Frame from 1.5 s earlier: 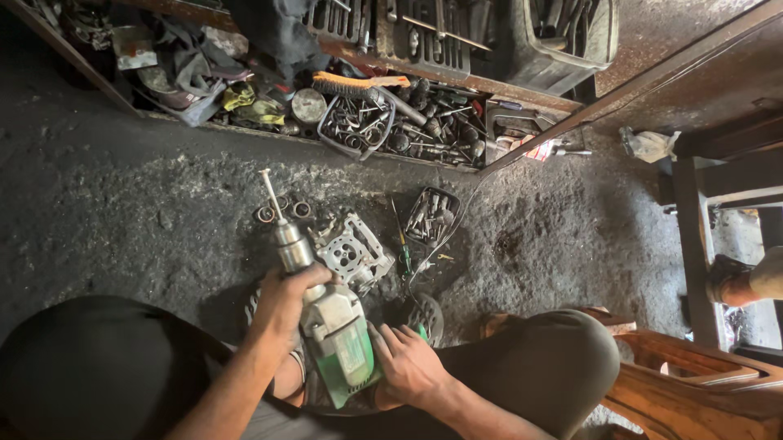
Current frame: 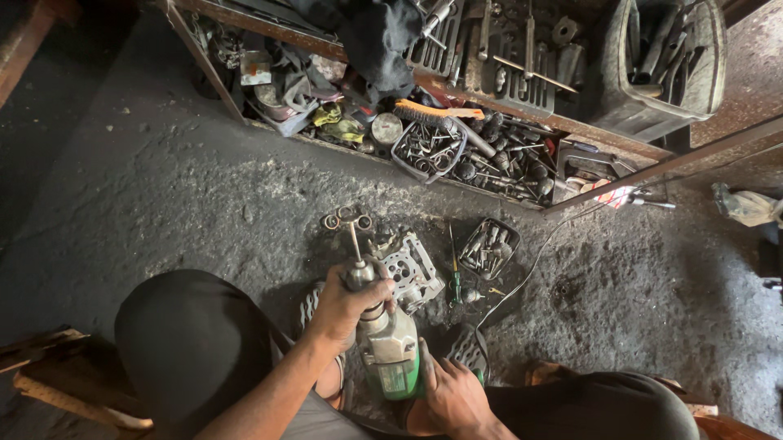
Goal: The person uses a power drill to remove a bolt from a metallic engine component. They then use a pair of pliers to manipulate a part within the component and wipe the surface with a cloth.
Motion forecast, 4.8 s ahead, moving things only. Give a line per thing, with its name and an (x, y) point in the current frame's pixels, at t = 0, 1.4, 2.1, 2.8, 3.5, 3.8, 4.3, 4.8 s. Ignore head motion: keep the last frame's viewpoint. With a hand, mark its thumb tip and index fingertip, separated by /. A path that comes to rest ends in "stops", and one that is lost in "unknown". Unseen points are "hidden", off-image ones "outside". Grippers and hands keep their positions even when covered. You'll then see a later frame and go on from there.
green and silver power drill: (385, 340) (460, 296) (353, 312) (535, 285) (535, 304) stops
steel engine valve: (355, 240) (388, 214) (335, 188) (390, 137) (414, 229) (415, 242) (415, 247) (418, 251)
left hand: (390, 286)/(387, 280) (416, 264)/(412, 269) (342, 211)/(351, 212) (382, 164)/(400, 152) (404, 247)/(426, 223) (406, 261)/(432, 235) (413, 276)/(427, 246) (422, 289)/(421, 252)
right hand: (433, 394)/(427, 341) (430, 406)/(425, 347) (414, 352)/(409, 320) (554, 316)/(542, 297) (549, 359)/(546, 337) (537, 363)/(536, 343) (527, 359)/(528, 346) (520, 354)/(523, 346)

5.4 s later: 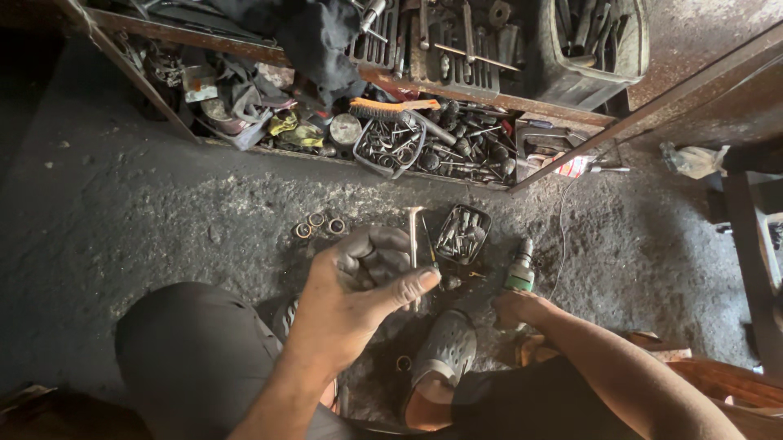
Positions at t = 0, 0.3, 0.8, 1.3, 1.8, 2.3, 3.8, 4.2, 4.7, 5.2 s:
green and silver power drill: (519, 280) (514, 279) (506, 280) (502, 287) stops
squarish aluminium cylinder head with several valve holes: (400, 278) (400, 278) (400, 278) (400, 278) (400, 278) (400, 271) (417, 273) (414, 264) (416, 252) (712, 390)
left hand: (427, 279)/(413, 250) (401, 258)/(406, 232) (399, 251)/(403, 226) (400, 239)/(396, 220) (389, 263)/(402, 239) (391, 243)/(384, 227) (409, 241)/(395, 225) (407, 236)/(393, 221) (400, 193)/(387, 187) (459, 186)/(447, 179)
right hand: (500, 325)/(505, 322) (491, 320)/(497, 318) (458, 316)/(451, 300) (439, 297)/(444, 284) (422, 268)/(412, 260) (397, 293)/(390, 288) (388, 288)/(412, 275) (389, 273)/(386, 279) (426, 243)/(438, 241) outside

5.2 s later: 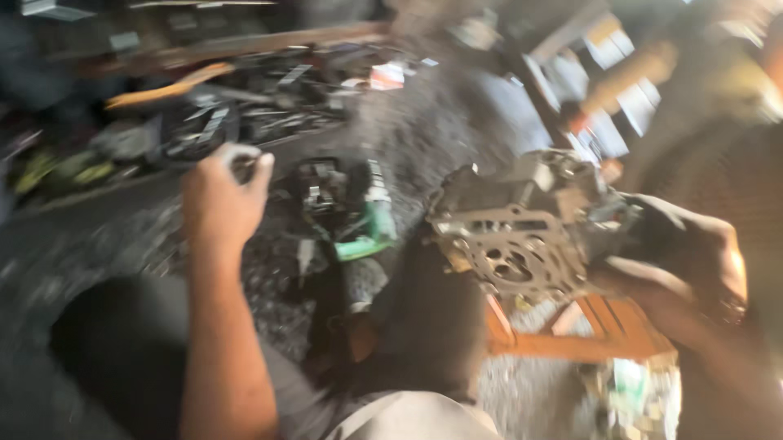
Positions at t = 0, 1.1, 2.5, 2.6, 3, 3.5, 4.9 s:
squarish aluminium cylinder head with several valve holes: (524, 232) outside outside stops
rounded aluminium cylinder head: hidden hidden hidden (571, 382) (562, 370) (554, 375) outside
left hand: (269, 156)/(255, 154) (266, 251)/(258, 235) (199, 246)/(190, 237) (180, 247)/(170, 236) (169, 246)/(159, 235) (170, 248)/(159, 232) (292, 207)/(285, 180)
right hand: (601, 274)/(602, 223) outside (541, 390)/(551, 387) (546, 380)/(564, 375) (538, 368)/(554, 367) (531, 375)/(545, 382) (569, 411)/(578, 402)

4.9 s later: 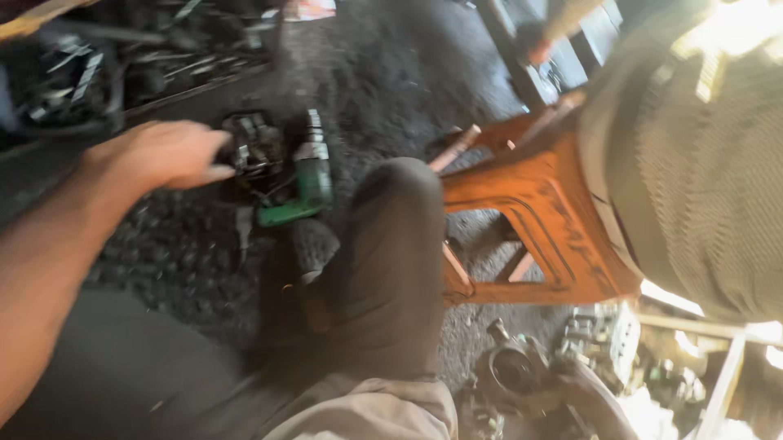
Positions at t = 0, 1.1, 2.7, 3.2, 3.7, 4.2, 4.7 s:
rounded aluminium cylinder head: (514, 379) (259, 258) (125, 261) stops
green, white and yellow plastic packet: (544, 329) (544, 329) (544, 329) (508, 374) (510, 368) (494, 321) (145, 159)
left hand: (227, 174)/(215, 143) (170, 187)/(129, 168) unknown
right hand: (527, 342)/(536, 333) (296, 241)/(294, 221) (445, 362)/(450, 357) (488, 375)/(488, 376) (510, 376)/(515, 384) (502, 317)/(505, 306) (196, 113)/(189, 77)

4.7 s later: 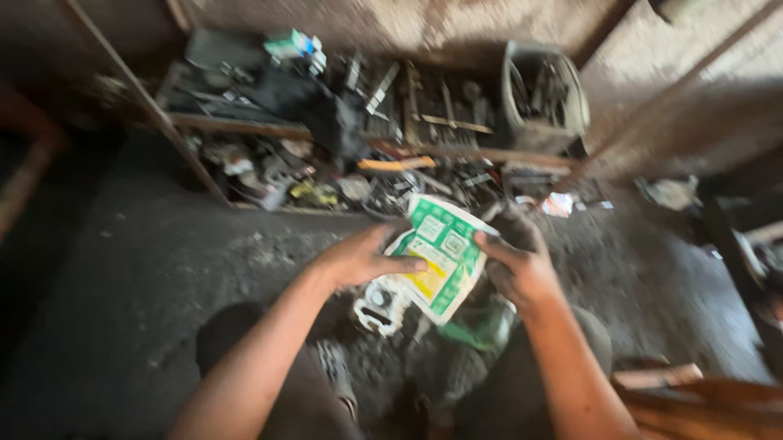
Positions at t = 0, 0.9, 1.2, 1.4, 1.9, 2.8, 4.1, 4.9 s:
rounded aluminium cylinder head: (383, 306) (383, 306) (383, 306) (383, 306) (383, 306) (355, 307) (363, 314) (361, 307)
green, white and yellow plastic packet: (438, 257) (333, 179) (310, 66) (314, 71) (314, 71) (314, 71) hidden hidden
dark cloth rag: (316, 112) (316, 112) (316, 112) (316, 112) (219, 46) (257, 124) hidden hidden
left hand: (422, 272)/(413, 222) (305, 191)/(283, 188) (284, 104)/(279, 104) (315, 119)/(296, 103) (192, 29)/(174, 13) (342, 312)/(342, 330) (352, 314)/(356, 313) (352, 302)/(360, 301)
right hand: (478, 246)/(486, 226) (385, 209)/(387, 206) (391, 212)/(394, 209) (391, 214)/(393, 208) (380, 209)/(382, 204) (357, 287)/(364, 270) (376, 341)/(376, 295) (380, 346)/(368, 313)

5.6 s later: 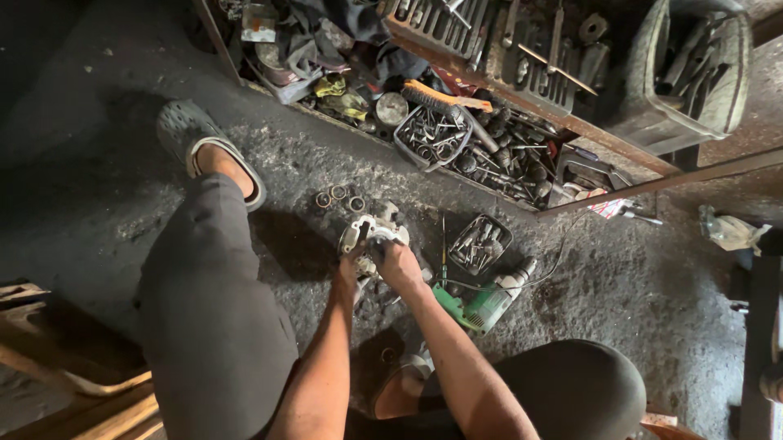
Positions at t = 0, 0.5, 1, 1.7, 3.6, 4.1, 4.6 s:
left hand: (366, 238)/(368, 228) (365, 239)/(368, 235) (367, 238)/(370, 238) (365, 243)/(365, 238) (380, 227)/(341, 217) (385, 230)/(359, 217) (384, 230)/(360, 223)
right hand: (370, 246)/(374, 244) (374, 255)/(375, 231) (372, 258)/(372, 241) (375, 261)/(384, 253) (393, 239)/(399, 241) (659, 89)/(693, 89) (726, 68)/(732, 63)

